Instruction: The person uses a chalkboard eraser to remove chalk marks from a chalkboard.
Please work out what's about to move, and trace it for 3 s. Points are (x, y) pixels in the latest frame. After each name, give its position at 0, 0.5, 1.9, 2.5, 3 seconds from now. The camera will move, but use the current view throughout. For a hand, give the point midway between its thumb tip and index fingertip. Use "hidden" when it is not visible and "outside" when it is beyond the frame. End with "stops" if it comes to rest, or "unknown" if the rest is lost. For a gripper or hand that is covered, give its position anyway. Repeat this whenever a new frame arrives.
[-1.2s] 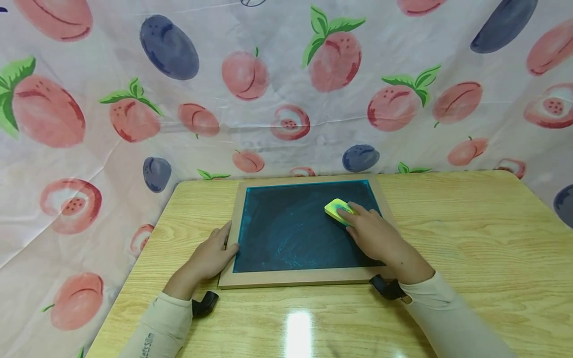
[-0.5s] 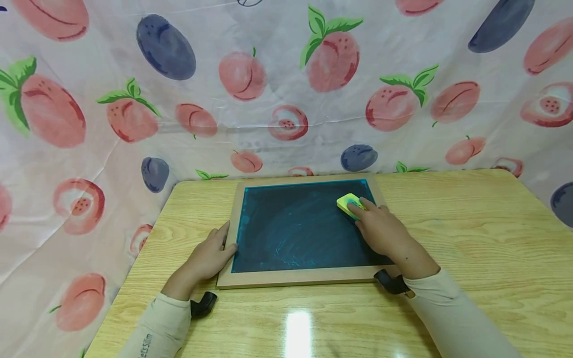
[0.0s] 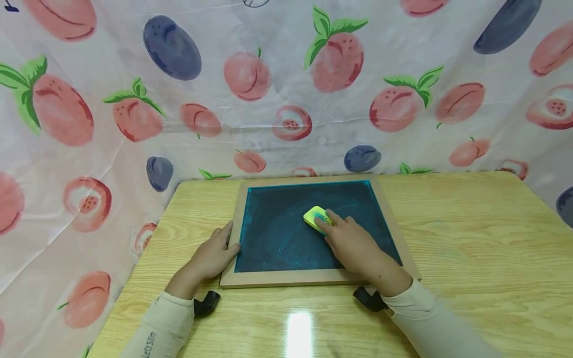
yellow-green chalkboard eraser: (318, 219) (286, 244) (348, 211) (359, 209) (398, 211)
right hand: (321, 229) (291, 255) (351, 221) (363, 219) (402, 221)

